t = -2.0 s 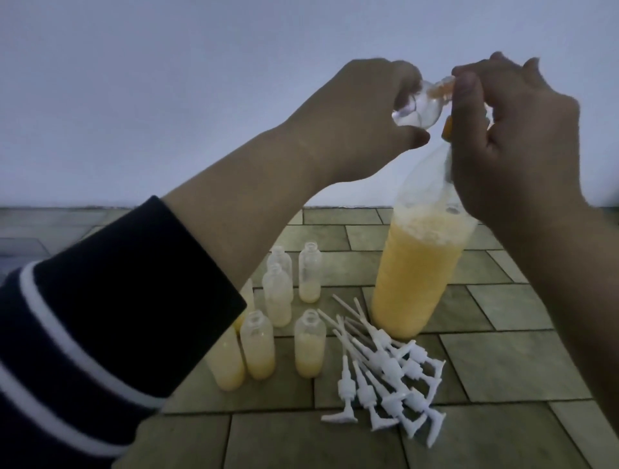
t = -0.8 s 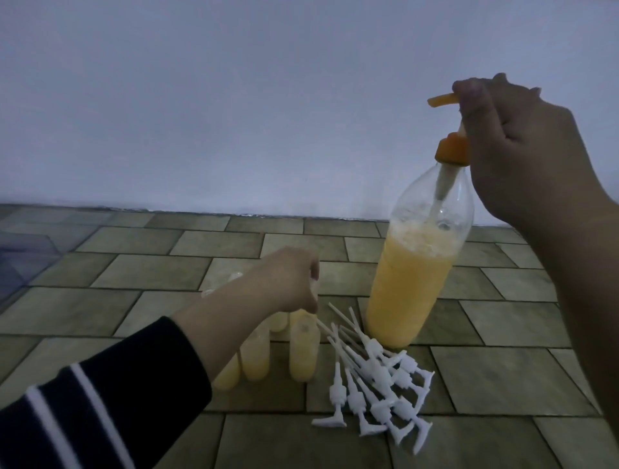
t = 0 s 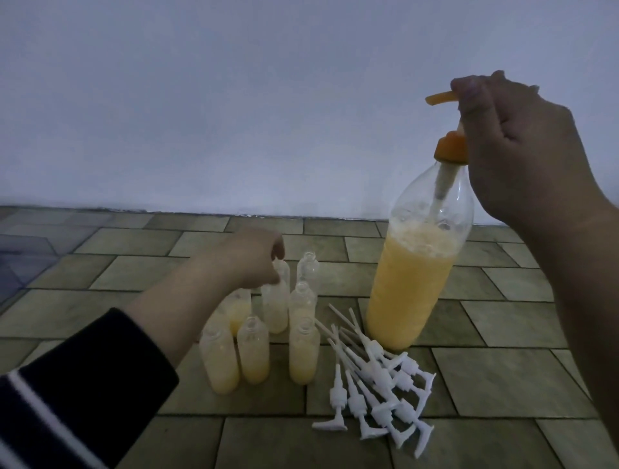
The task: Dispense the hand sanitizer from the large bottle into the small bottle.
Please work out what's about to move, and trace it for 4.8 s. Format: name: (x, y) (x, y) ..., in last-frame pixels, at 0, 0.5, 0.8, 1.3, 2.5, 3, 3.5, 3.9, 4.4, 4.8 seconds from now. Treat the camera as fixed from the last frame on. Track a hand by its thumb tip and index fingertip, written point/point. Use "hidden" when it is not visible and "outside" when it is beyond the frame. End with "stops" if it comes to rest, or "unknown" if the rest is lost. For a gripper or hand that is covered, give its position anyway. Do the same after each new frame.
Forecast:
small clear plastic bottle: (276, 307) (277, 306) (273, 286) (294, 136) (414, 96) (400, 98) (400, 95) (402, 86) (412, 81) (404, 93)
left hand: (279, 273)/(285, 253) (279, 306)/(284, 281) (284, 279)/(282, 254) (294, 131)/(296, 141) (420, 152)/(414, 118) (422, 145)/(412, 115) (430, 141)/(419, 105) (426, 138)/(418, 101) (430, 137)/(419, 104) (423, 146)/(414, 112)
right hand: (476, 75)/(441, 106) (478, 77)/(440, 100) (477, 80)/(441, 98) (472, 86)/(446, 81) (467, 113)/(445, 104) (463, 95)/(440, 96) (477, 94)/(455, 87) (484, 81)/(447, 87) (480, 81)/(453, 84) (476, 89)/(447, 93)

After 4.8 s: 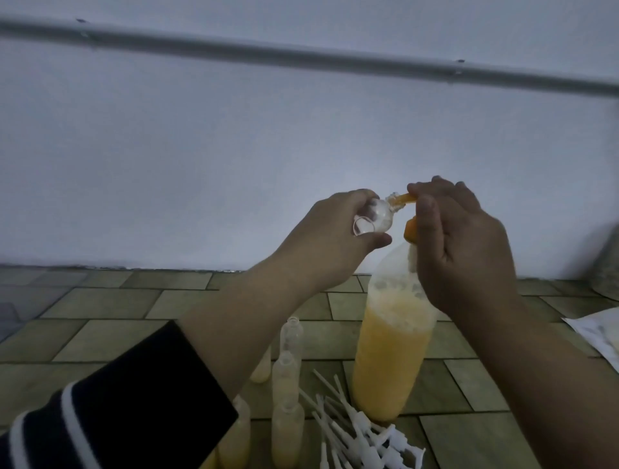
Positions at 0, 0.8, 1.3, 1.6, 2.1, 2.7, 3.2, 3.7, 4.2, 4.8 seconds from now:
small clear plastic bottle: (372, 218) (376, 224) (379, 227) (383, 215) (383, 220) (376, 223) (258, 323) (250, 372) (255, 403) (254, 398)
left hand: (394, 232)/(385, 199) (401, 237)/(391, 201) (402, 236)/(395, 204) (402, 222)/(394, 189) (401, 223)/(395, 191) (396, 221)/(386, 189) (279, 292)/(272, 264) (273, 361)/(268, 325) (265, 390)/(271, 353) (262, 357)/(267, 319)
right hand: (434, 194)/(411, 186) (440, 206)/(417, 191) (438, 205)/(420, 192) (442, 188)/(418, 180) (440, 190)/(415, 183) (432, 177)/(414, 197) (441, 171)/(419, 208) (451, 170)/(423, 204) stops

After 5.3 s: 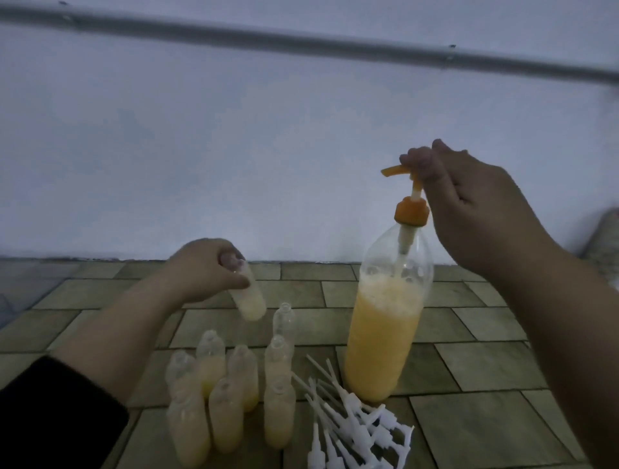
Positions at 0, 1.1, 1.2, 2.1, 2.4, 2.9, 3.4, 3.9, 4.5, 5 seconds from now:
small clear plastic bottle: (246, 289) (362, 186) (362, 186) (366, 180) (370, 196) (368, 201) (367, 201) (371, 202) (376, 201) (376, 202)
left hand: (250, 276)/(246, 256) (380, 207)/(372, 161) (376, 205)/(372, 155) (381, 201)/(380, 155) (381, 215)/(384, 170) (380, 216)/(382, 172) (377, 216)/(379, 175) (379, 218)/(383, 174) stops
right hand: (426, 151)/(396, 177) (410, 179)/(400, 152) (412, 179)/(401, 153) (412, 168)/(396, 166) (414, 191)/(399, 181) (423, 187)/(400, 183) (428, 181)/(395, 184) (424, 189)/(400, 183) (422, 188)/(405, 182) (426, 190)/(406, 181)

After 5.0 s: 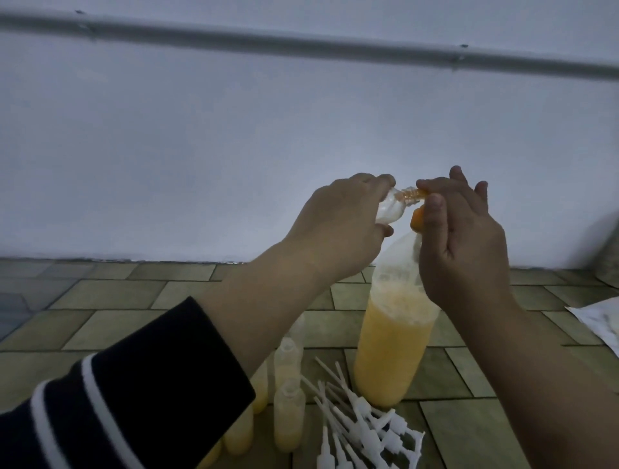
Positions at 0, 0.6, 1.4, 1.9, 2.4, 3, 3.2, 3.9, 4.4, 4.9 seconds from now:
small clear plastic bottle: (388, 208) (380, 208) (370, 205) (369, 212) (264, 273) (260, 343) (261, 343) (259, 338) (259, 338) hidden
small clear plastic bottle: (295, 329) (295, 329) (295, 329) (295, 329) (295, 329) (295, 329) (295, 329) (291, 318) (318, 223) (362, 192)
left hand: (394, 222)/(396, 174) (390, 225)/(387, 178) (389, 222)/(378, 173) (390, 225)/(379, 185) (291, 262)/(272, 234) (266, 346)/(269, 318) (272, 347)/(270, 317) (297, 323)/(287, 306) (334, 214)/(331, 207) (382, 210)/(367, 175)
right hand: (439, 194)/(418, 185) (431, 193)/(414, 184) (428, 182)/(410, 176) (420, 191)/(411, 173) (436, 172)/(416, 168) (433, 171)/(415, 170) (434, 171)/(414, 170) (430, 173)/(413, 166) (421, 178)/(410, 158) (421, 180)/(407, 161)

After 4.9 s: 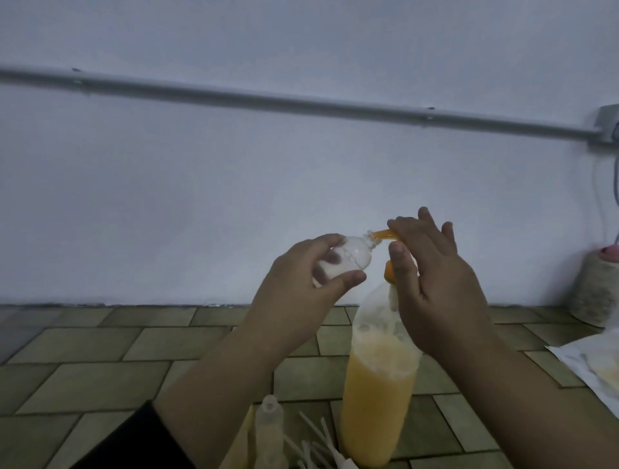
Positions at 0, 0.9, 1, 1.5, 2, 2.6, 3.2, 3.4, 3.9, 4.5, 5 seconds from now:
small clear plastic bottle: (341, 260) (347, 267) (350, 259) (354, 259) (355, 257) (356, 255) (358, 257) (354, 267) stops
left hand: (362, 267)/(348, 232) (370, 272)/(352, 230) (372, 266)/(354, 223) (374, 268)/(357, 223) (375, 267)/(358, 222) (376, 264)/(359, 218) (376, 268)/(361, 222) (375, 281)/(360, 237) (373, 280)/(358, 236) stops
right hand: (398, 242)/(385, 219) (399, 248)/(385, 235) (403, 240)/(389, 225) (408, 242)/(391, 226) (407, 240)/(389, 226) (413, 240)/(393, 224) (414, 241)/(397, 228) (409, 252)/(390, 238) (406, 254)/(390, 238) (410, 246)/(388, 238) (410, 248)/(390, 236)

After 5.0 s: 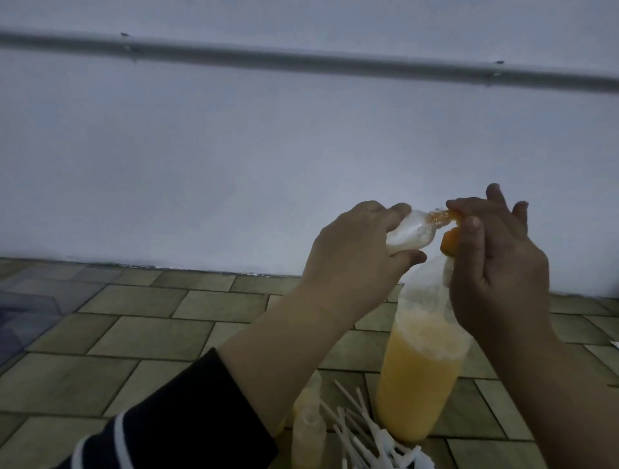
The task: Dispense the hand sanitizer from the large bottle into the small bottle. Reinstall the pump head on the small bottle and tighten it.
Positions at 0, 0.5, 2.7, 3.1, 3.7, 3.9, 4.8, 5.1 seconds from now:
small clear plastic bottle: (409, 232) hidden (279, 351) (279, 351) (279, 351) (279, 351) hidden hidden
small clear plastic bottle: hidden hidden (227, 452) (227, 452) hidden hidden (240, 417) (259, 378)
small white pump head: hidden hidden hidden (405, 468) hidden hidden (290, 354) (285, 314)

